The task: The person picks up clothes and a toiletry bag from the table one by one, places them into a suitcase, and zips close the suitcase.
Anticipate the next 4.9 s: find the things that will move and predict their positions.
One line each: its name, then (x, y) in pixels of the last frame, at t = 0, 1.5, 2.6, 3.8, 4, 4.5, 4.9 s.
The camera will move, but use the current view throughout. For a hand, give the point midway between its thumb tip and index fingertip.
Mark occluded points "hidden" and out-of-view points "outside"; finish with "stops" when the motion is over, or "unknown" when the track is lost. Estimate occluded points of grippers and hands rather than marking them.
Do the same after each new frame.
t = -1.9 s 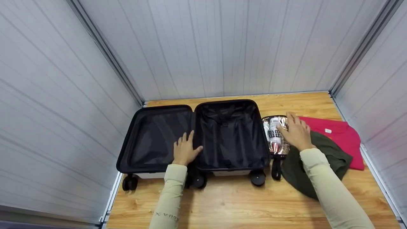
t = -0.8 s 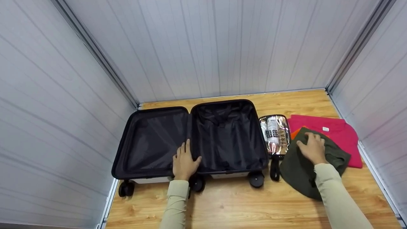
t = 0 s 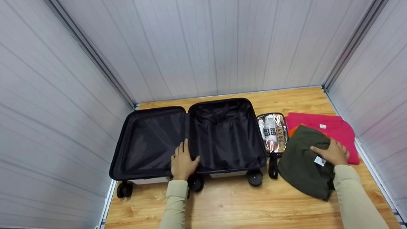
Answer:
right hand: (319, 141) (310, 144) (316, 141) (311, 145) (313, 144) (316, 141) (317, 142)

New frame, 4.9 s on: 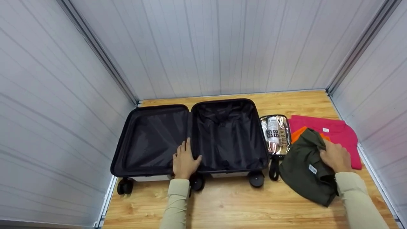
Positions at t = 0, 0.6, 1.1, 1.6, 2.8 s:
right hand: (320, 145) (319, 141) (319, 140) (318, 141) (311, 139)

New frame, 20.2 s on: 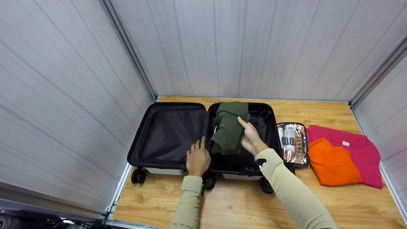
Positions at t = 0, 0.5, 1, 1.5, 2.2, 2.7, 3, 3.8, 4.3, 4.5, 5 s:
dark green folded T-shirt: (230, 128) (227, 127) (228, 129) (230, 131) (236, 135) (239, 141) (240, 142) stops
right hand: (234, 114) (232, 114) (232, 117) (235, 119) (248, 121) (252, 131) (259, 135) (261, 134) (253, 144) stops

